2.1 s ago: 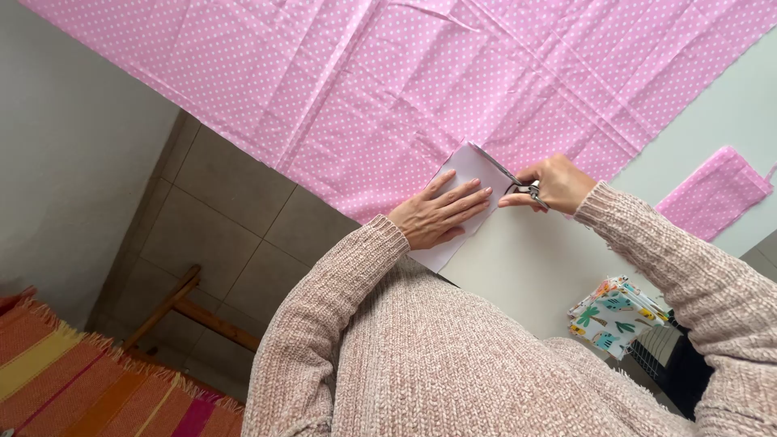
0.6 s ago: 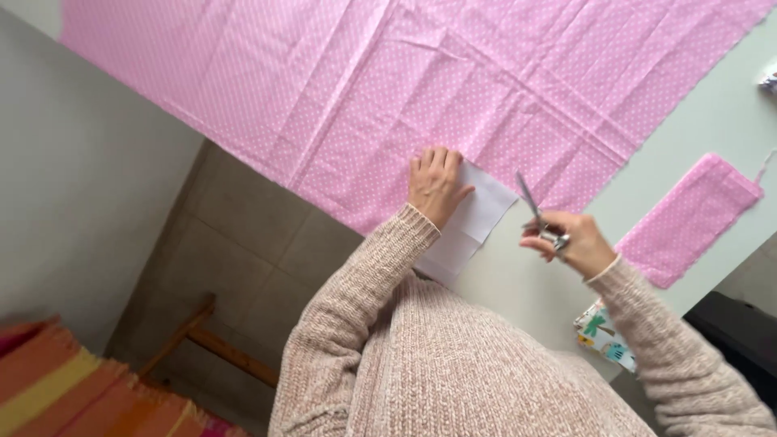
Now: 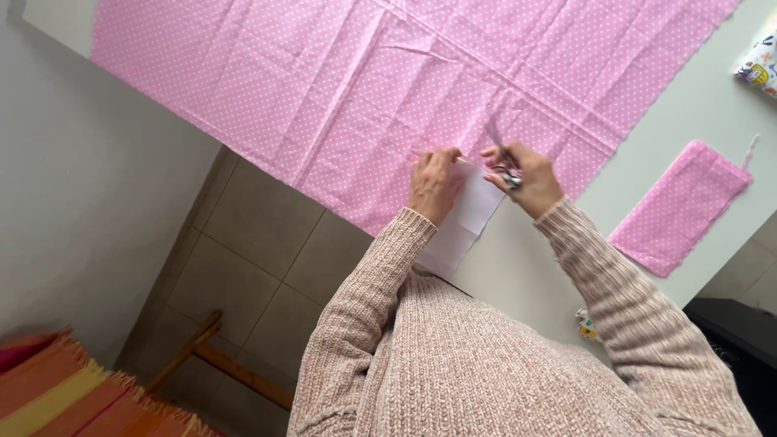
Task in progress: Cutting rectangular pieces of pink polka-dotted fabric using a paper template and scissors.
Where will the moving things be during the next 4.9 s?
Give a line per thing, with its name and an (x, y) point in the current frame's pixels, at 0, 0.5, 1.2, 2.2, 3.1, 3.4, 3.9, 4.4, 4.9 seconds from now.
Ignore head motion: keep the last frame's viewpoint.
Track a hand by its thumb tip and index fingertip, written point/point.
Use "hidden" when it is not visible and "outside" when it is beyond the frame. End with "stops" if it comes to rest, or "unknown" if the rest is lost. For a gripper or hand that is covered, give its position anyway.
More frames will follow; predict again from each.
metal scissors: (504, 155) (501, 167) (427, 94) (428, 98) (432, 85) (431, 85) (429, 129) (417, 191) (414, 194)
white paper template: (463, 216) (457, 212) (390, 160) (392, 163) (395, 162) (393, 161) (391, 163) (396, 164) (397, 168)
left hand: (459, 178)/(458, 152) (479, 188)/(472, 159) (362, 206)/(361, 213) (365, 202)/(359, 214) (366, 203)/(359, 216) (364, 203)/(357, 216) (364, 204)/(356, 217) (366, 204)/(358, 218) (382, 167)/(381, 146)
right hand: (485, 175)/(497, 161) (483, 186)/(495, 172) (412, 122)/(420, 102) (412, 124)/(418, 106) (429, 117)/(434, 95) (425, 118)/(433, 95) (427, 146)/(426, 137) (433, 187)/(412, 179) (425, 192)/(411, 182)

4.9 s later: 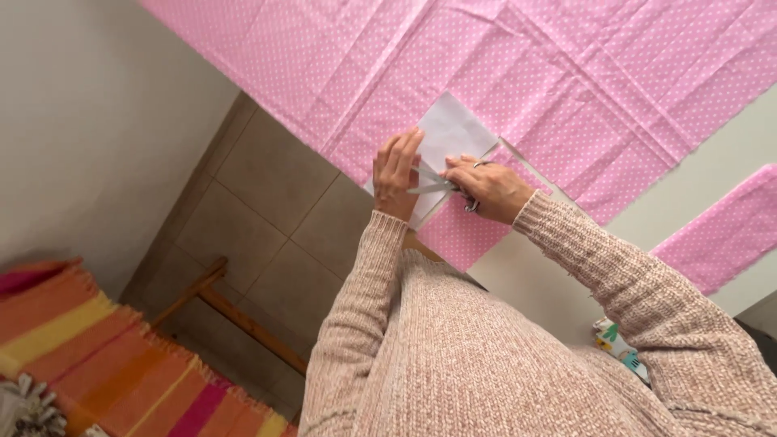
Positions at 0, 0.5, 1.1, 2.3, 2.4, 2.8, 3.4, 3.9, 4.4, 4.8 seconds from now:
metal scissors: (449, 186) (482, 188) (532, 163) (514, 146) (511, 143) (505, 140) (499, 126) (485, 115) (488, 112) (490, 112)
left hand: (418, 155)/(420, 135) (438, 164)/(445, 136) (443, 164)/(445, 135) stops
right hand: (461, 185)/(447, 173) (468, 189)/(468, 164) (524, 187)/(527, 186) (504, 172)/(514, 171) (502, 171)/(510, 170) (496, 167)/(523, 173) (488, 157)/(501, 156) (476, 143)/(493, 145) (478, 140)/(496, 140) (483, 144)/(505, 147)

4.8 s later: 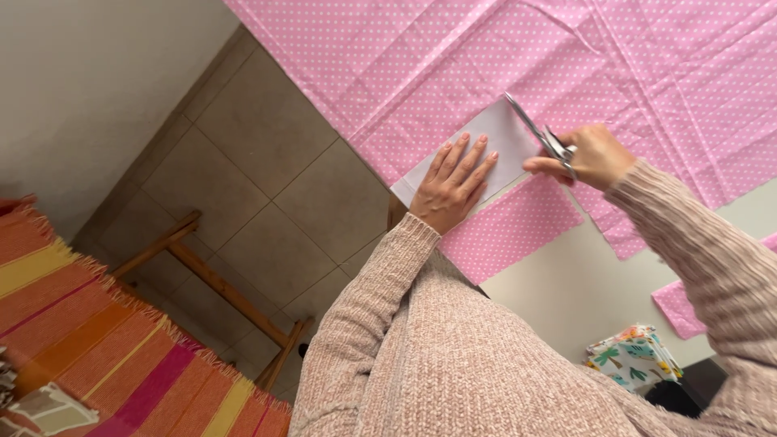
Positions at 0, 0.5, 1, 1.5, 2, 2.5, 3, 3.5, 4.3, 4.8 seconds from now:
metal scissors: (543, 137) (573, 272) (503, 297) (529, 295) (505, 259) (501, 257) (454, 284) (428, 271) (438, 258) (435, 264)
pink polka-dot fabric rectangle: (511, 226) (511, 226) (585, 274) (577, 267) (594, 280) stops
left hand: (485, 180)/(494, 150) (467, 205)/(467, 180) (433, 222)/(431, 222) (431, 202)/(427, 209) (436, 209)/(433, 215) (435, 208)/(430, 213) (445, 210)/(440, 214) (439, 211)/(438, 214) (449, 220)/(446, 224) (455, 224)/(453, 227)
right hand: (529, 169)/(550, 175) (555, 296)/(552, 297) (499, 300)/(518, 287) (525, 294)/(541, 285) (503, 267)/(519, 251) (493, 264)/(513, 251) (432, 286)/(439, 281) (412, 269)/(408, 271) (420, 255)/(417, 259) (422, 255)/(417, 264)

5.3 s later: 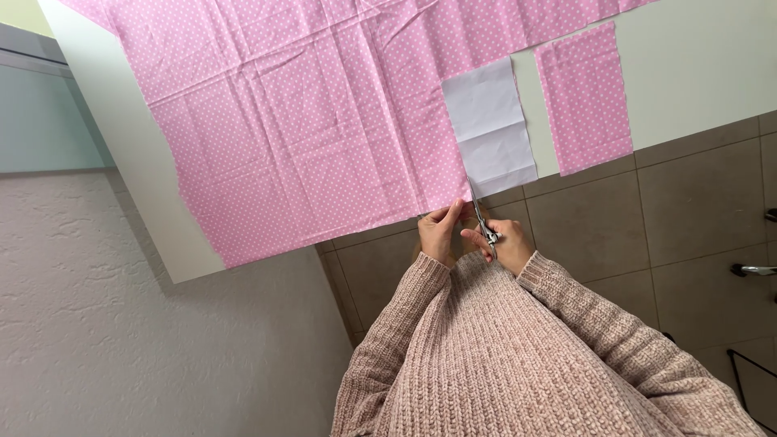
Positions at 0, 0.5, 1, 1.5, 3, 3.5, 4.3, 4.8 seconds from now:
metal scissors: (482, 222) (484, 220) (481, 209) (474, 199) (471, 178) (473, 168) (468, 152) (462, 144)
right hand: (465, 235)/(477, 244) (467, 228)/(478, 241) (464, 220)/(475, 234) (458, 213)/(469, 225) (451, 189)/(471, 207) (451, 184)/(471, 197) (446, 170)/(466, 182) (439, 156)/(462, 172)

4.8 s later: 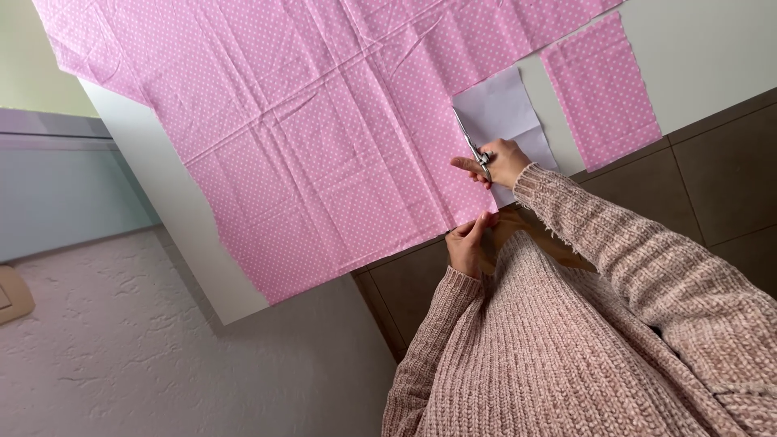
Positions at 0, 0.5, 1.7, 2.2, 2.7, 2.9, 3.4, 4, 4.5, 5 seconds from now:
metal scissors: (476, 152) (472, 143) (558, 99) (542, 74) (530, 49) (517, 49) (517, 47) (600, 57) (673, 128) (579, 100)
white paper template: (505, 131) (505, 131) (505, 131) (505, 131) (505, 131) (505, 131) (505, 131) (543, 147) (576, 140) (442, 167)
left hand: (484, 216)/(492, 216) (485, 217)/(492, 217) (533, 169)/(519, 143) (557, 135)/(520, 113) (570, 124)/(533, 102) (571, 124)/(534, 102) (573, 123)/(536, 102) (525, 112)/(485, 94) (527, 116)/(510, 103) (397, 175)/(376, 157)
right hand: (453, 166)/(479, 179) (450, 156)/(470, 169) (549, 129)/(574, 131) (559, 98)/(585, 67) (563, 64)/(561, 45) (554, 60)/(552, 27) (557, 54)/(548, 22) (630, 88)/(635, 57) (636, 158)/(649, 137) (558, 129)/(582, 65)

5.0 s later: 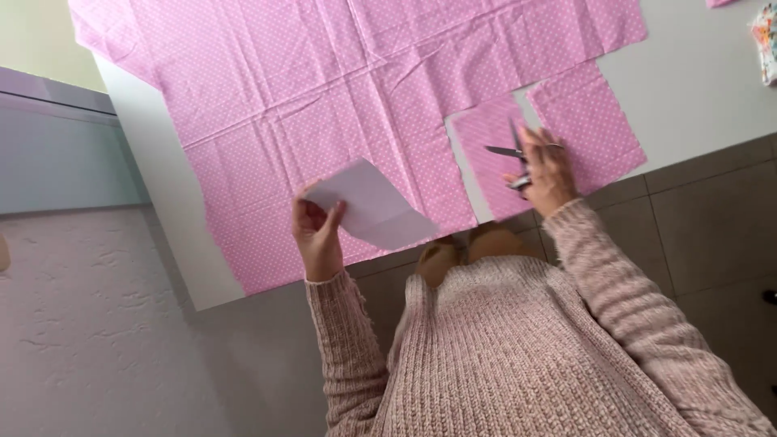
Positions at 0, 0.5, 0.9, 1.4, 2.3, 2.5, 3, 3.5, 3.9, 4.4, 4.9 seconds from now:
metal scissors: (520, 155) (567, 174) (497, 192) (485, 211) (473, 219) (474, 217) (472, 217) (473, 216) (473, 215) (486, 114) (634, 50)
white paper template: (370, 206) (414, 206) (426, 189) stops
pink polka-dot fabric rectangle: (498, 158) (550, 155) (558, 157) stops
left hand: (339, 204)/(321, 184) (382, 190)/(388, 182) (393, 160)/(396, 156) (393, 164)/(395, 159) (404, 193)/(403, 174) (404, 191)/(404, 173) stops
right hand: (501, 178)/(523, 125) (536, 172)/(563, 137) (484, 206)/(495, 192) (482, 222)/(485, 217) (471, 233)/(475, 228) (472, 232)/(477, 228) (473, 232)/(476, 229) (472, 232)/(477, 227) (469, 230)/(474, 225) (482, 125)/(481, 117) (624, 71)/(623, 61)

